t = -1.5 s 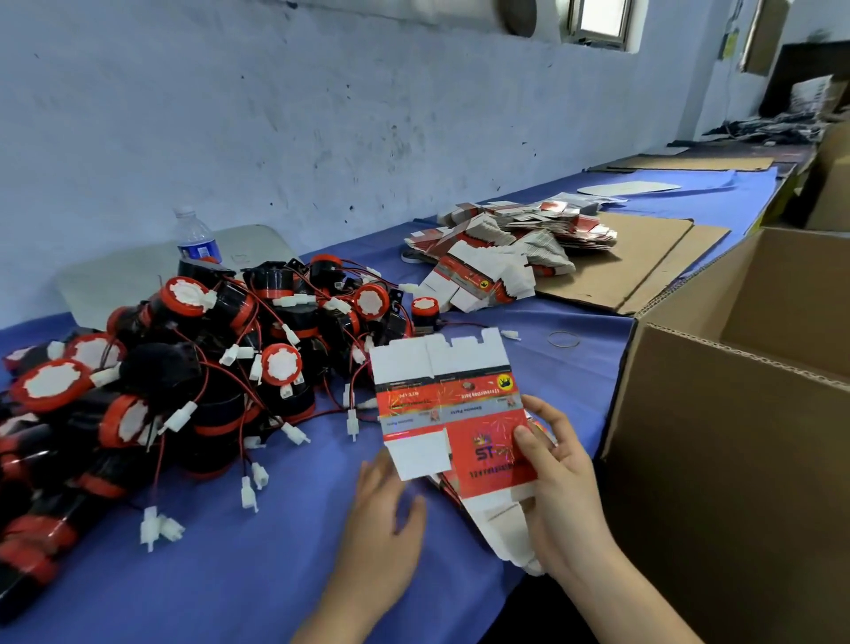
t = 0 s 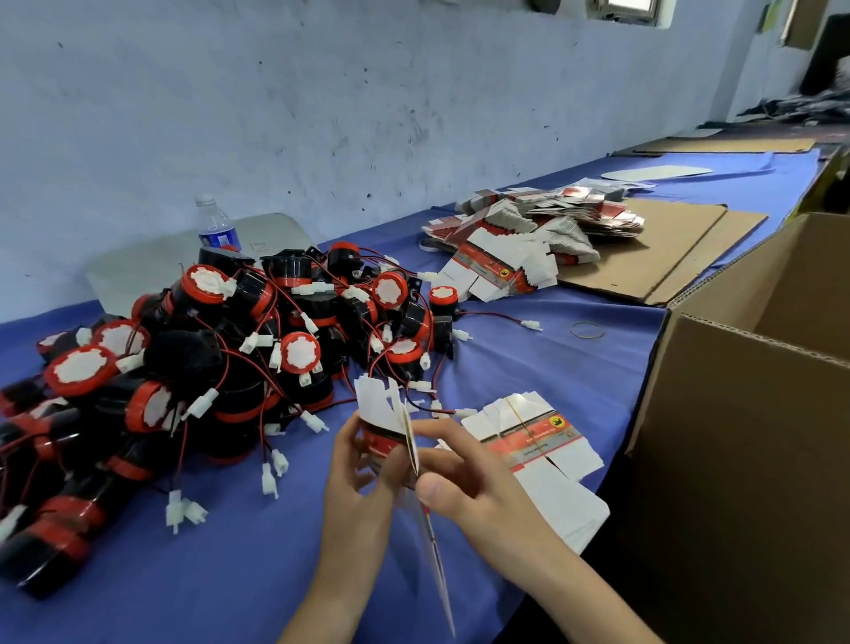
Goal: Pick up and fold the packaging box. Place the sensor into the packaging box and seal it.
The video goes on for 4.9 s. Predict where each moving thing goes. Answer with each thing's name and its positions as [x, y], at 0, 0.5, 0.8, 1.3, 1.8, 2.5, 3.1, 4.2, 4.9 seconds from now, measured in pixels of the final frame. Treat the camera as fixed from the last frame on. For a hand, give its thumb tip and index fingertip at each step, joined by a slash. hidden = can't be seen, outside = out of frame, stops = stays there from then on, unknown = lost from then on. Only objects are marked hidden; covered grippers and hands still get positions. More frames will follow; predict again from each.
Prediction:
red and white packaging box: [398, 458] [426, 477] [432, 482] [437, 483] [433, 487] [367, 448] [326, 428] [357, 449] [388, 446]
black and red wired sensor: hidden hidden hidden hidden hidden hidden [438, 320] [436, 205] [367, 398]
left hand: [410, 444]/[386, 407] [439, 493]/[407, 423] [451, 502]/[386, 402] [460, 502]/[398, 403] [447, 487]/[434, 466] [332, 422]/[362, 396] [321, 440]/[318, 411] [347, 488]/[347, 448] [382, 478]/[299, 389]
right hand: [404, 478]/[392, 431] [443, 436]/[427, 402] [421, 440]/[428, 459] [428, 427]/[402, 391] [472, 403]/[452, 348] [350, 422]/[342, 400] [438, 329]/[429, 308] [435, 203]/[426, 190] [390, 425]/[344, 373]

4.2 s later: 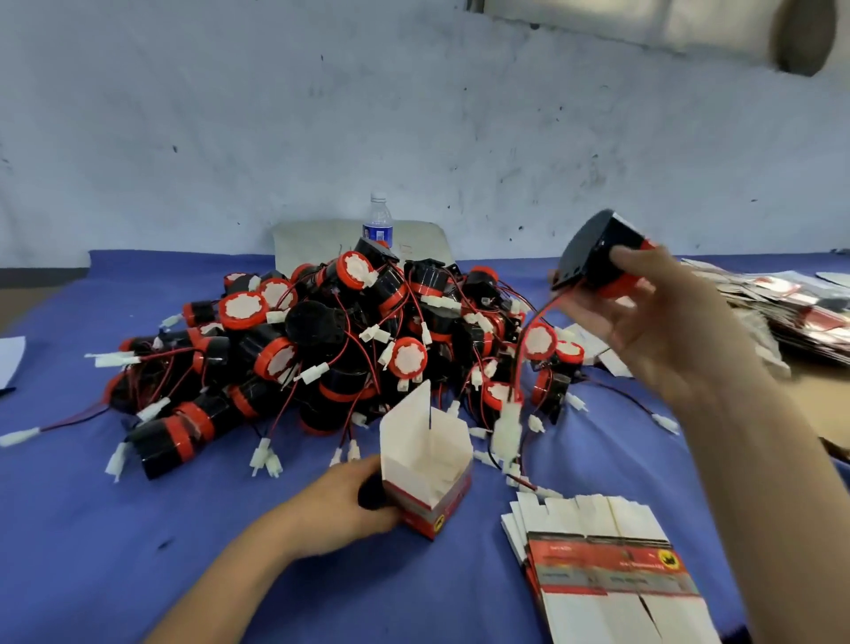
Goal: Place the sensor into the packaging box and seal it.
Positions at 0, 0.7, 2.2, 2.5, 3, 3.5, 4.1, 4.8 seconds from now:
red and white packaging box: [426, 475] [459, 489] [462, 479] [458, 477] [453, 474] stops
black and red wired sensor: [604, 259] [456, 433] [450, 474] [445, 471] stops
left hand: [403, 510]/[417, 471] [440, 520]/[395, 394] [459, 498]/[475, 486] [461, 500]/[465, 491] [459, 500]/[449, 484] [462, 504]/[459, 475] [463, 505]/[459, 469] [460, 497]/[421, 414]
right hand: [606, 257]/[597, 240] [469, 471]/[443, 399] [549, 484]/[506, 456] [480, 457]/[471, 471] [506, 390]/[508, 379] [468, 489]/[493, 480] [455, 441]/[462, 433] [483, 451]/[466, 445]

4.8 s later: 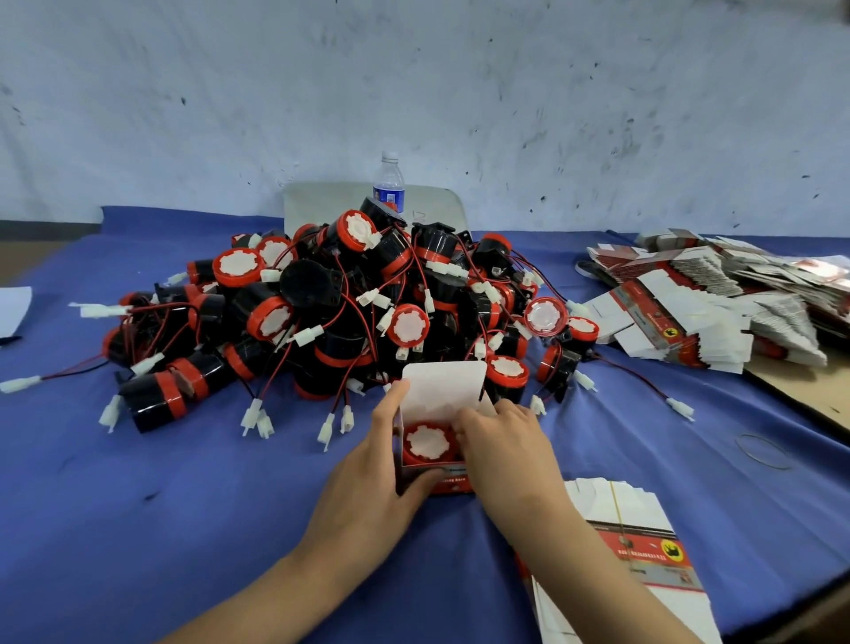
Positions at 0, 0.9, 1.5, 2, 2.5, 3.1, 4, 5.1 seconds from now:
red and white packaging box: [441, 449] [447, 441] [453, 438] [451, 437] [452, 440] [466, 458] [450, 461] [439, 453]
left hand: [449, 469]/[412, 382] [427, 478]/[454, 427] [469, 512]/[480, 442] [470, 496]/[480, 450] [460, 481]/[484, 438] [468, 484]/[477, 467] [414, 442]/[426, 439] [443, 484]/[450, 413]
right hand: [479, 425]/[462, 417] [458, 437]/[458, 446] [466, 451]/[467, 460] [485, 439]/[482, 429] [468, 436]/[459, 433] [466, 403]/[450, 396] [478, 470]/[429, 431] [449, 462]/[440, 405]

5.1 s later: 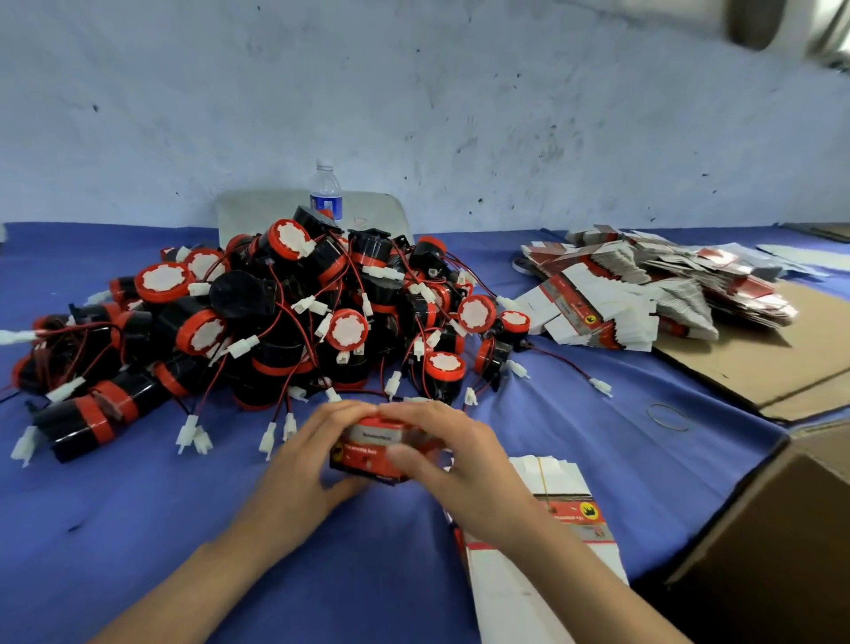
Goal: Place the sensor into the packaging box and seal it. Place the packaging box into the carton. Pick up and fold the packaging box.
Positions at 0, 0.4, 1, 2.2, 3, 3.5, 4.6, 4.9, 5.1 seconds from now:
red and white packaging box: [376, 447] [434, 342] outside hidden hidden hidden hidden hidden hidden
red and white packaging box: [545, 531] [545, 531] [545, 531] [530, 550] [534, 547] [517, 533] [406, 397] [356, 402] [374, 395]
banded stack of flat packaging boxes: [541, 542] [541, 542] [541, 542] [542, 578] [541, 572] [539, 568] [576, 540] stops
left hand: [384, 477]/[384, 409] [351, 435]/[324, 372] [317, 414]/[314, 362] [498, 575]/[506, 568] [482, 591]/[497, 576] [474, 563]/[489, 558] [368, 426]/[349, 375] [384, 443]/[339, 378] [386, 445]/[337, 370]
right hand: [384, 454]/[373, 402] [433, 373]/[461, 339] outside [536, 477]/[533, 473] [549, 432]/[553, 421] [534, 431]/[528, 419] [435, 397]/[461, 363] [348, 456]/[353, 422] [351, 422]/[348, 424]

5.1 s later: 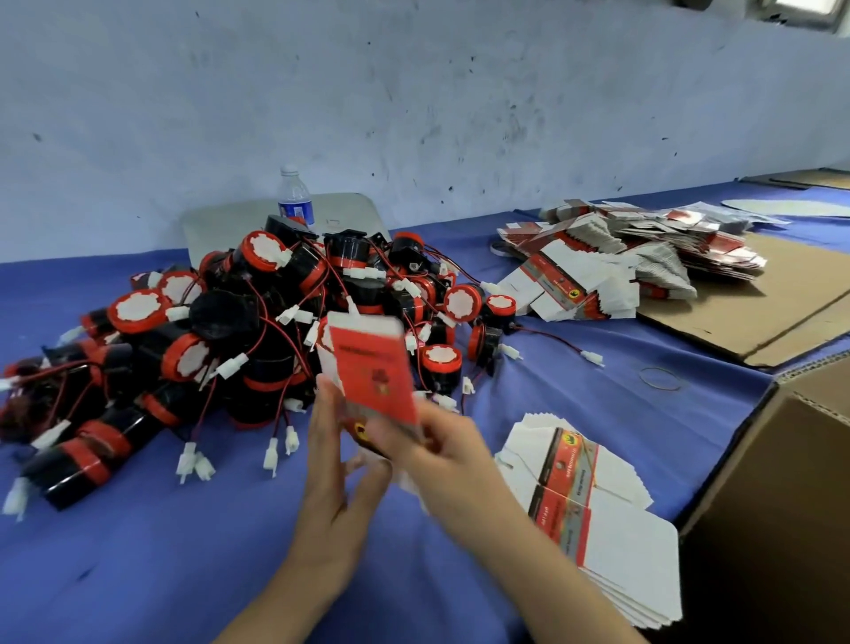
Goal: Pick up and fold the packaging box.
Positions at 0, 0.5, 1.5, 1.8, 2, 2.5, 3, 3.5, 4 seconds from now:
red and white packaging box: [376, 398] [432, 440] [382, 475] [375, 423] [347, 441] [372, 467] [388, 464] [394, 474] [394, 478]
left hand: [394, 446]/[333, 378] [395, 474]/[382, 392] unknown
right hand: [356, 428]/[353, 430] [451, 416]/[439, 387] [418, 394]/[389, 439] [410, 421]/[410, 451] [385, 406]/[392, 469] [352, 458]/[353, 384] [379, 443]/[373, 426] [416, 401]/[406, 412] [446, 402]/[425, 384]

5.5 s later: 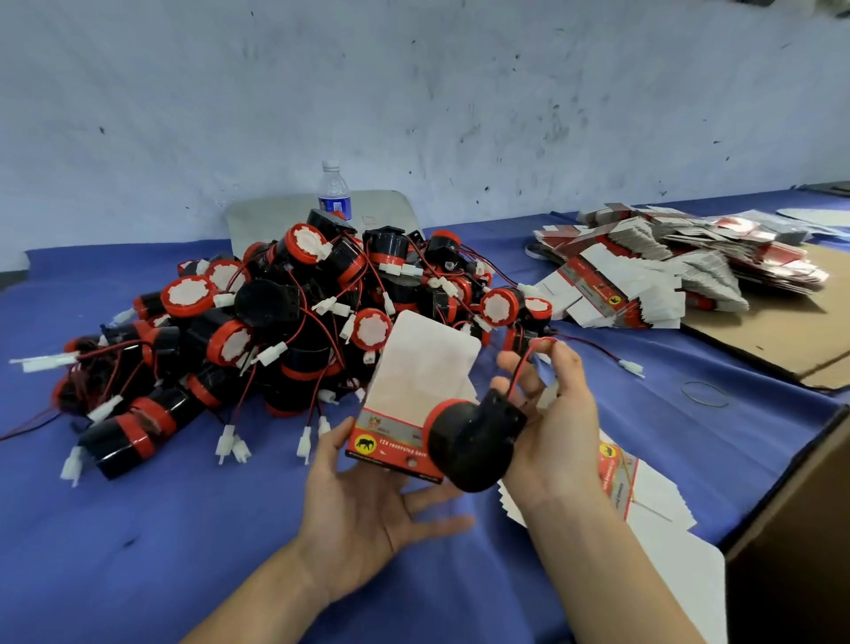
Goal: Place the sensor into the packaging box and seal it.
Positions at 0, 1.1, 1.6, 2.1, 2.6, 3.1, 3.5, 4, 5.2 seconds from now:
red and white packaging box: [405, 412] [311, 379] [339, 384] [384, 409] [416, 427] [410, 436] [380, 424] [403, 435] [403, 420]
black and red wired sensor: [471, 441] [361, 493] [375, 498] [424, 396] [401, 435] [398, 446] [370, 436] [393, 449] hidden
left hand: [371, 417]/[439, 420] [263, 405]/[317, 401] [310, 416]/[357, 413] [342, 426]/[390, 408] [409, 449]/[389, 397] [454, 474]/[390, 431] [428, 447]/[358, 423] [442, 467]/[382, 434] [393, 450]/[405, 428]
right hand: [550, 338]/[533, 348] [367, 493]/[379, 465] [353, 520]/[376, 462] [402, 431]/[411, 359] [423, 435]/[408, 430] [463, 443]/[446, 410] [447, 399]/[439, 393] [438, 389]/[435, 367] [403, 474]/[410, 466]

